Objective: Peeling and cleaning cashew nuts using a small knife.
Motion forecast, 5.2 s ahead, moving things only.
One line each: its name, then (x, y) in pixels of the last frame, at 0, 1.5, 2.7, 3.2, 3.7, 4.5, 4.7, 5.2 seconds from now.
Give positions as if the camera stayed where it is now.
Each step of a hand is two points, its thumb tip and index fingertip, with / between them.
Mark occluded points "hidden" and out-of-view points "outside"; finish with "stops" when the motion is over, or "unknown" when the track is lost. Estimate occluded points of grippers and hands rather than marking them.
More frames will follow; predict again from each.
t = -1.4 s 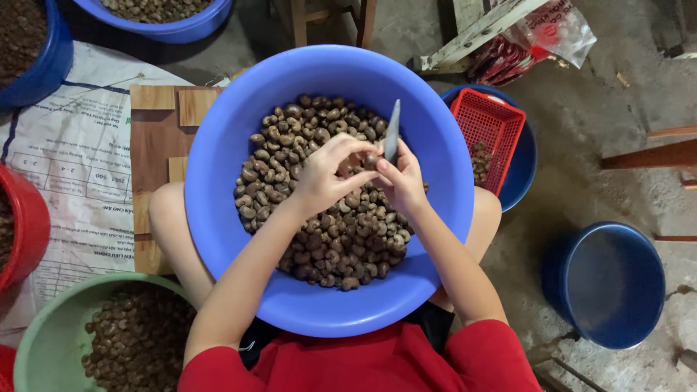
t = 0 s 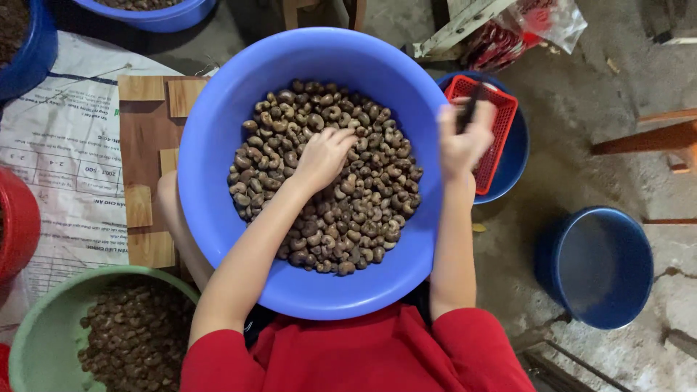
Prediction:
small dark-bladed knife: (469, 109) hidden (390, 112) (362, 132) (378, 115) (368, 124) (376, 116) (412, 112)
brown cashew nut: hidden (347, 116) (364, 136) (338, 120) (348, 140) (349, 118) (352, 118) hidden
left hand: (347, 149)/(355, 138) (339, 127)/(352, 126) (364, 148)/(365, 129) (344, 129)/(338, 118) (351, 151)/(350, 136) (349, 129)/(351, 124) (347, 126)/(353, 125) (360, 139)/(359, 137)
right hand: (445, 104)/(454, 101) (381, 137)/(381, 132) (375, 130)/(373, 134) (369, 140)/(372, 136) (374, 132)/(370, 127) (375, 138)/(379, 134) (383, 129)/(385, 127) (380, 128)/(393, 118)

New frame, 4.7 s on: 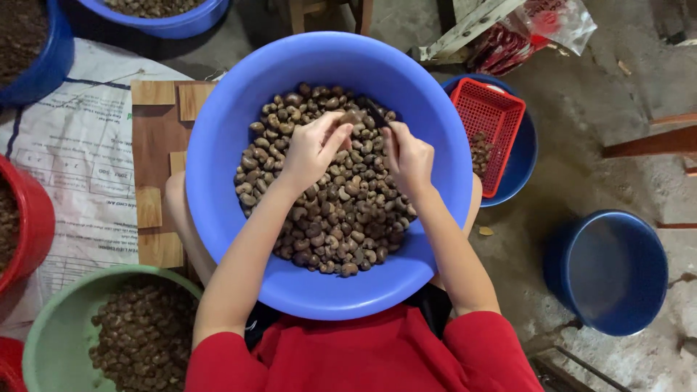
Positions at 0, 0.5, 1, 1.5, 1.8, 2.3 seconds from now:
small dark-bladed knife: (377, 117) (412, 112) (477, 106) (381, 113) (368, 115) (370, 121)
left hand: (348, 125)/(353, 124) (361, 139)/(360, 138) (317, 146)/(315, 146) (348, 131)/(344, 112) (343, 130)/(339, 110) (349, 140)/(348, 122)
right hand: (383, 129)/(386, 128) (381, 128)/(394, 119) (450, 101)/(467, 104) (387, 127)/(384, 127) (376, 132)/(380, 134) (377, 137)/(379, 137)

